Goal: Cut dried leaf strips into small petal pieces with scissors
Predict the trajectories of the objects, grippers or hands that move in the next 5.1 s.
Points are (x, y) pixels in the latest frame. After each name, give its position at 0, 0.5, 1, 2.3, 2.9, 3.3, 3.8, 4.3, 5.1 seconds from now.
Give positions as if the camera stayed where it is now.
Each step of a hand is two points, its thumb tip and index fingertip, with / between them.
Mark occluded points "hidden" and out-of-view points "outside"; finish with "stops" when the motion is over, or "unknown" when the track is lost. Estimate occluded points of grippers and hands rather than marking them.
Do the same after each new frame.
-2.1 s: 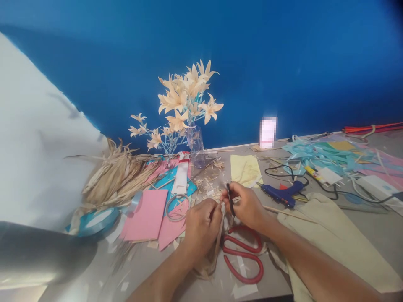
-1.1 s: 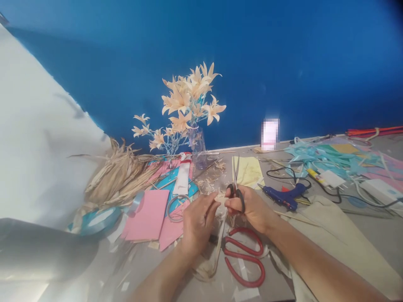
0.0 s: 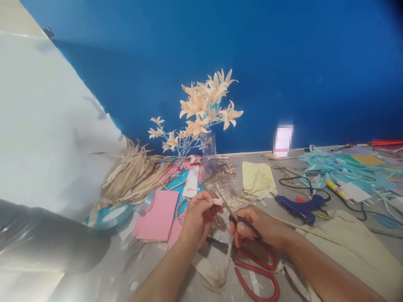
small black-handled scissors: (232, 216) (233, 218) (235, 222) (236, 205) (226, 217) (226, 217) (227, 218) (227, 219) (234, 210)
left hand: (214, 200)/(211, 206) (213, 201)/(209, 204) (212, 202)/(209, 205) (225, 203)/(221, 206) (219, 201)/(216, 206) (219, 201)/(215, 205) (219, 203)/(214, 206) (219, 204)/(214, 207) (219, 199)/(215, 203)
right hand: (235, 227)/(235, 239) (235, 231)/(239, 245) (235, 235)/(246, 247) (233, 211)/(235, 228) (222, 228)/(234, 246) (223, 228)/(236, 247) (224, 230)/(238, 248) (226, 231)/(238, 253) (235, 216)/(235, 237)

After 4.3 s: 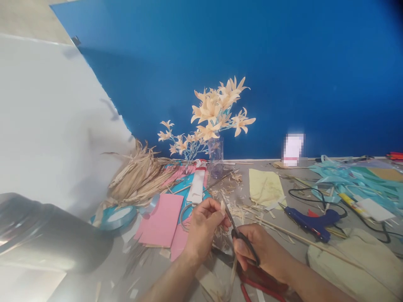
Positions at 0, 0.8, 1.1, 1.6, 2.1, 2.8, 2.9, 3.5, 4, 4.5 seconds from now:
small black-handled scissors: (235, 229) (244, 220) (235, 229) (234, 228) (234, 229) (233, 230) (233, 230) (257, 214) (258, 212) (261, 211)
small dried leaf petal piece: (223, 206) (223, 202) (222, 203) (221, 205) (221, 202) (217, 206) (217, 206) (236, 221) (238, 223) (244, 228)
left hand: (227, 212)/(221, 215) (227, 207)/(222, 211) (226, 207)/(221, 213) (226, 211)/(221, 215) (225, 209)/(219, 212) (222, 210)/(217, 212) (223, 210)/(217, 213) (240, 226)/(233, 225) (242, 226)/(237, 227) (247, 232)/(241, 234)
right hand: (235, 243)/(247, 267) (245, 227)/(243, 249) (235, 239)/(243, 264) (233, 239)/(245, 265) unknown

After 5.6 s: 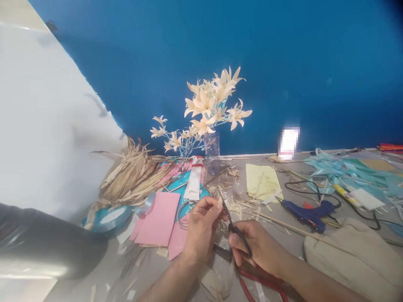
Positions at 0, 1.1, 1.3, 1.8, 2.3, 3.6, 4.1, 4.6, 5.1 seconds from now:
small black-handled scissors: (231, 224) (260, 207) (262, 203) (260, 202) hidden (258, 192) (247, 209) (248, 205) (238, 226)
small dried leaf petal piece: (220, 202) (240, 226) (242, 221) (240, 218) hidden hidden hidden hidden hidden
wide dried leaf strip: (211, 283) (211, 283) (211, 283) (211, 283) (211, 283) (207, 280) (209, 229) (228, 217) (215, 216)
long narrow dried leaf strip: (232, 268) (232, 268) (232, 268) (232, 268) (232, 268) (232, 268) (244, 252) (242, 259) (242, 259)
left hand: (222, 203)/(220, 210) (246, 231)/(235, 232) (241, 233)/(239, 224) (237, 219)/(240, 220) (237, 172)/(233, 177) (187, 273)/(204, 259) (203, 236)/(201, 256) (225, 218)/(221, 231) (212, 221)/(212, 231)
right hand: (229, 235)/(237, 255) (243, 224)/(248, 219) (247, 218)/(249, 213) (245, 216)/(248, 212) unknown

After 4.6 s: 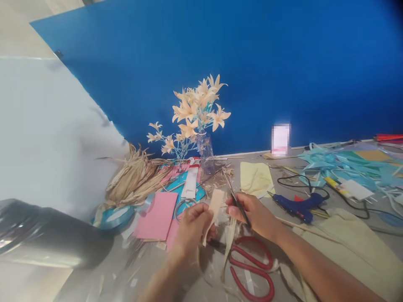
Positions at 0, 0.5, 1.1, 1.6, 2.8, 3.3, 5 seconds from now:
small black-handled scissors: (235, 199) (227, 220) (228, 224) (229, 224) (227, 217) (234, 199) (240, 200)
wide dried leaf strip: (214, 210) (202, 209) (195, 223) (183, 255) stops
small dried leaf petal piece: hidden hidden hidden (211, 201) (210, 198) (216, 202) (224, 213)
left hand: (213, 212)/(210, 224) (202, 215)/(202, 223) (199, 207)/(200, 206) (209, 196)/(207, 203) (210, 198)/(206, 200) (216, 201)/(213, 202) (224, 212)/(223, 214)
right hand: (227, 215)/(230, 209) (224, 240)/(232, 238) (224, 238)/(237, 243) (230, 240)/(244, 244) (220, 233)/(238, 239) (226, 204)/(226, 213) (223, 213)/(232, 209)

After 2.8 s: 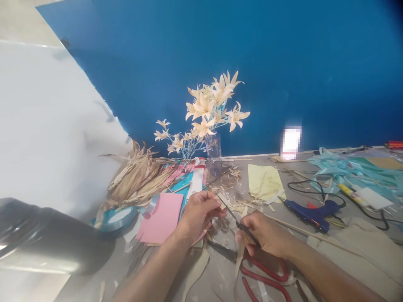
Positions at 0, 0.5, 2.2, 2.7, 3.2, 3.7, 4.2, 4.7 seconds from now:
small black-handled scissors: (239, 223) (249, 204) (256, 206) (259, 204) (238, 223) (237, 227) (238, 230) (243, 214)
small dried leaf petal piece: (222, 201) (229, 207) (239, 220) (240, 218) (219, 203) (218, 205) (217, 206) (221, 200)
left hand: (221, 202)/(218, 204) (230, 206)/(226, 207) (240, 219)/(236, 220) (240, 219)/(238, 221) (216, 202)/(216, 204) (216, 205)/(214, 206) (215, 207)/(215, 207) (218, 202)/(216, 202)
right hand: (233, 241)/(252, 248) (241, 209)/(239, 219) (239, 220)/(246, 215) (241, 217)/(246, 212) (240, 232)/(244, 253) (236, 241)/(245, 256) (236, 246)/(246, 258) (234, 228)/(238, 232)

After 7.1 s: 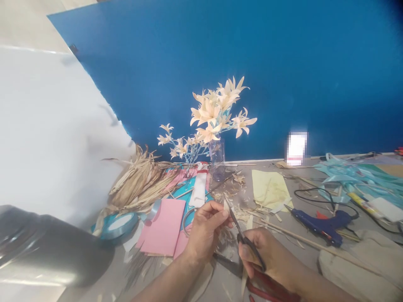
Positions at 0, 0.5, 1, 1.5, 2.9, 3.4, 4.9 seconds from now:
small black-handled scissors: (241, 234) (241, 235) (242, 237) (245, 227) (242, 238) (243, 233) (260, 214)
small dried leaf petal piece: (226, 206) (227, 206) (226, 207) (227, 207) (224, 214) (226, 213) (245, 233)
left hand: (230, 211)/(225, 216) (230, 212)/(225, 216) (229, 212)/(224, 216) (230, 213)/(226, 216) (222, 212)/(219, 214) (224, 210)/(220, 211) (250, 235)/(242, 239)
right hand: (239, 247)/(253, 273) (241, 247)/(256, 277) (240, 247)/(256, 280) (236, 240)/(249, 258) (235, 262)/(252, 274) (242, 244)/(251, 274) (245, 227)/(250, 225)

